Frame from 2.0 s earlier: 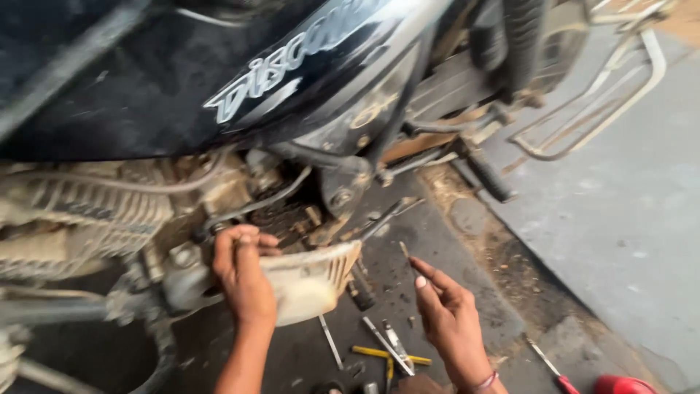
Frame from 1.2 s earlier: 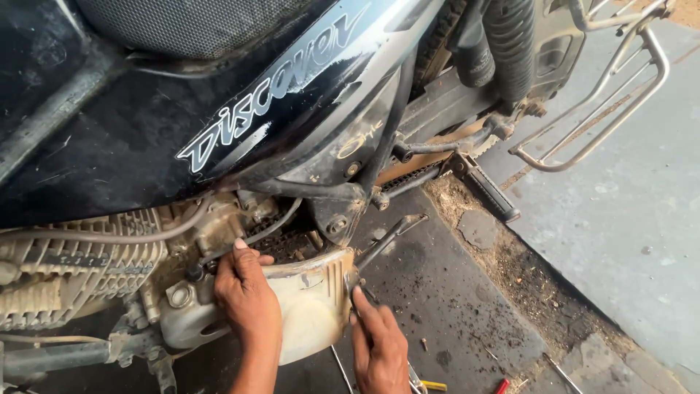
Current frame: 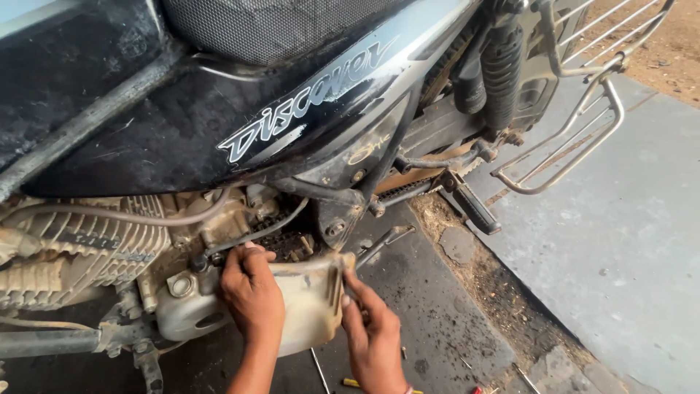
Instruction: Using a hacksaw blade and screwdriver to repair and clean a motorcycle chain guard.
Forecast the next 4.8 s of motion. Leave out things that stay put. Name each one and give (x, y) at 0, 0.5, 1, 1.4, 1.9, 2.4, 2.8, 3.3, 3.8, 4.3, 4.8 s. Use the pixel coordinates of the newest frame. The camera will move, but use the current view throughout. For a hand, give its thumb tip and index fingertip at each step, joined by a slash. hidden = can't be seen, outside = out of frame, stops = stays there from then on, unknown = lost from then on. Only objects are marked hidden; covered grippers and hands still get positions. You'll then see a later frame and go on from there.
dirty silver chain guard cover: (304, 301) (316, 322) (317, 321) (316, 323) (316, 319) stops
yellow and grey hacksaw blade: (340, 287) (425, 306) (386, 314) (380, 313) (366, 302) (370, 303) (366, 301) (389, 309) (380, 310) (371, 300) (373, 303)
left hand: (254, 246)/(263, 249) (252, 271)/(267, 258) (258, 284)/(272, 272) (260, 281)/(275, 271) (263, 284)/(276, 271) stops
right hand: (346, 302)/(347, 275) (444, 339)/(438, 310) (403, 334)/(397, 310) (400, 334)/(389, 307) (383, 322)/(378, 300) (385, 326)/(379, 302) (382, 328)/(379, 301) (404, 322)/(395, 302) (398, 321)/(389, 297) (387, 316)/(381, 298) (389, 319)/(384, 301)

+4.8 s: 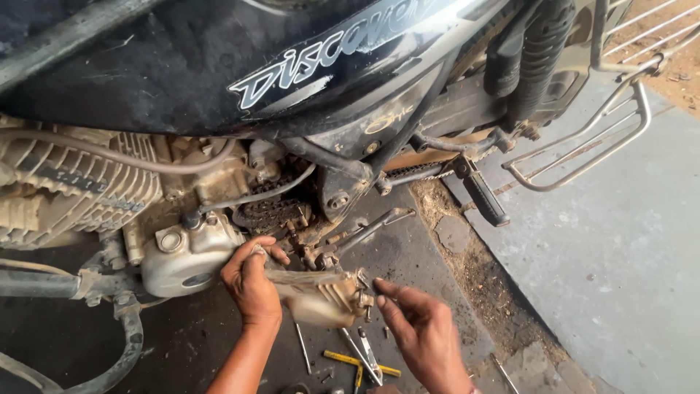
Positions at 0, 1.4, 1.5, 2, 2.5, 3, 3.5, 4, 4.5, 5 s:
yellow and grey hacksaw blade: (370, 286) (361, 276) (362, 287) (362, 289) (361, 282) (355, 268) (352, 275) (347, 270) (349, 270) (349, 283)
left hand: (259, 254)/(276, 241) (253, 252)/(268, 245) (252, 252)/(266, 245) stops
right hand: (384, 303)/(381, 284) (373, 305)/(372, 277) (369, 307)/(368, 283) (375, 309)/(373, 280) (366, 307)/(364, 278) (357, 300)/(359, 272) (355, 306)/(360, 280) (347, 295)/(357, 276) stops

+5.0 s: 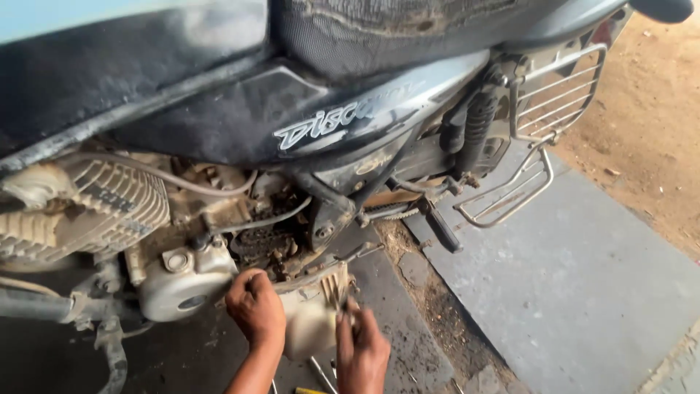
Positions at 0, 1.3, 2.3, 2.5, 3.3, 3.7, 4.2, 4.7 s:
dirty silver chain guard cover: (307, 308) (323, 316) (322, 316) (322, 321) (319, 322) (336, 318) (357, 316) (446, 273)
yellow and grey hacksaw blade: (345, 298) (368, 293) (373, 318) (383, 322) (380, 317) (435, 299) (462, 296) (579, 280)
left hand: (258, 273)/(264, 272) (280, 275)/(283, 267) (292, 273)/(300, 267) (292, 272)/(301, 266) (291, 271)/(298, 266) (315, 261)/(323, 252) (370, 273)/(372, 259) (442, 188)/(434, 212)
right hand: (344, 309)/(350, 295) (374, 317)/(377, 300) (386, 336)/(377, 314) (386, 340)/(374, 316) (395, 328)/(388, 306) (438, 311)/(442, 290) (458, 313)/(468, 280) (566, 299)/(590, 277)

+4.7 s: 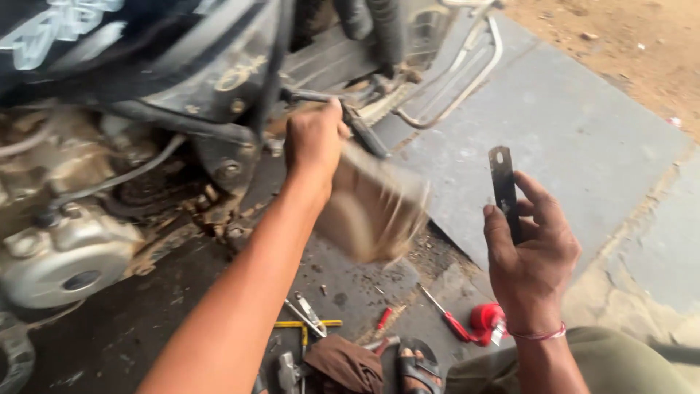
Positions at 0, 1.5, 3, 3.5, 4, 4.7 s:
dirty silver chain guard cover: (366, 202) (334, 166) (206, 287) hidden hidden (182, 272)
yellow and grey hacksaw blade: (503, 181) (514, 177) (424, 167) (436, 157) (463, 156) (511, 149)
left hand: (340, 102)/(343, 134) (255, 133)/(270, 137) (91, 274)/(102, 269) unknown
right hand: (489, 206)/(516, 174) (497, 204)/(529, 173) (438, 115)/(429, 122) (435, 123)/(431, 125) (445, 128)/(448, 113) (497, 113)/(493, 106)

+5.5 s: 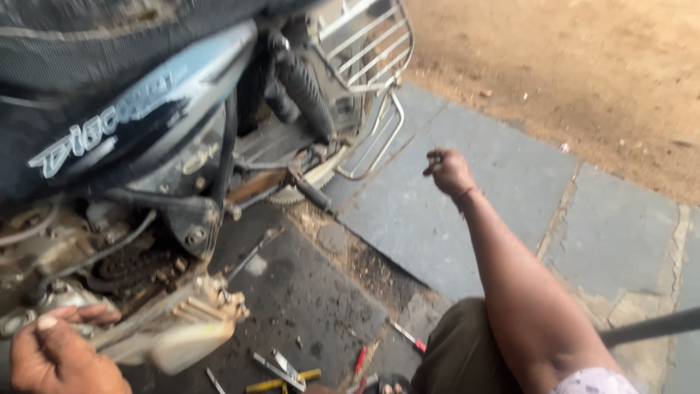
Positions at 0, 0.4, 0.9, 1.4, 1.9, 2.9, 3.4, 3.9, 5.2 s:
dirty silver chain guard cover: (170, 326) (153, 314) (170, 319) (153, 321) (174, 305) (237, 318) (229, 320) (222, 330) (224, 348)
yellow and grey hacksaw blade: (448, 181) (452, 197) (476, 169) (416, 276) (419, 289) (404, 262) (321, 289) (302, 315) (265, 346)
left hand: (52, 321)/(78, 315) (70, 287)/(79, 283) (138, 270)/(130, 256) (81, 270)/(81, 259) (131, 262)/(121, 255) (240, 275)/(242, 260) (222, 269)/(218, 248) (215, 258)/(228, 261) (239, 263)/(239, 267)
right hand: (435, 156)/(429, 154) (457, 147)/(452, 145) (507, 150)/(494, 151) (426, 219)/(423, 211) (420, 231)/(424, 221) (411, 226)/(385, 229) (347, 308)/(337, 291) (331, 334)/(311, 312) (283, 361)/(271, 346)

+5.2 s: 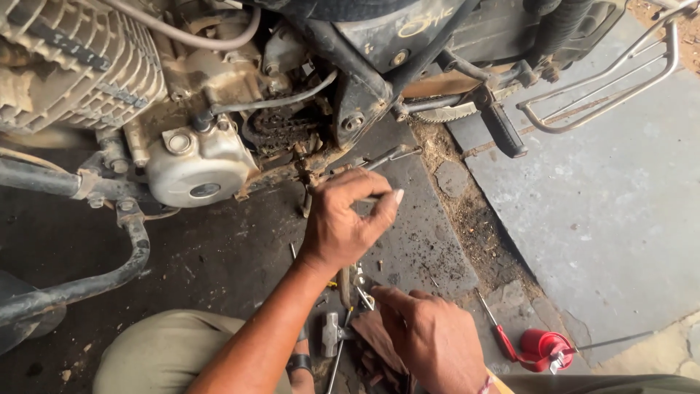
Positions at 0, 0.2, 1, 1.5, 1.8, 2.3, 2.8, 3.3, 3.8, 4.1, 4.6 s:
dirty silver chain guard cover: (347, 279) (351, 285) (352, 282) (352, 273) (355, 267) (356, 271) (355, 267) (365, 259) (366, 247) stops
yellow and grey hacksaw blade: (370, 285) (370, 284) (372, 276) (374, 264) (371, 263) (376, 252) (375, 256) (376, 243) (370, 229) stops
left hand: (396, 193)/(390, 195) (403, 205)/(397, 203) (404, 204)/(399, 202) (397, 195)/(394, 192) (401, 192)/(399, 191) (401, 191)/(395, 191) (399, 183)/(393, 187) (404, 175)/(395, 182) (407, 165)/(399, 173) stops
right hand: (386, 311)/(375, 287) (383, 308)/(371, 285) (390, 302)/(376, 280) (400, 300)/(376, 266) (397, 285)/(378, 269) (388, 273)/(378, 264) (388, 272)/(371, 253) (396, 264)/(375, 238) (382, 258)/(371, 236) stops

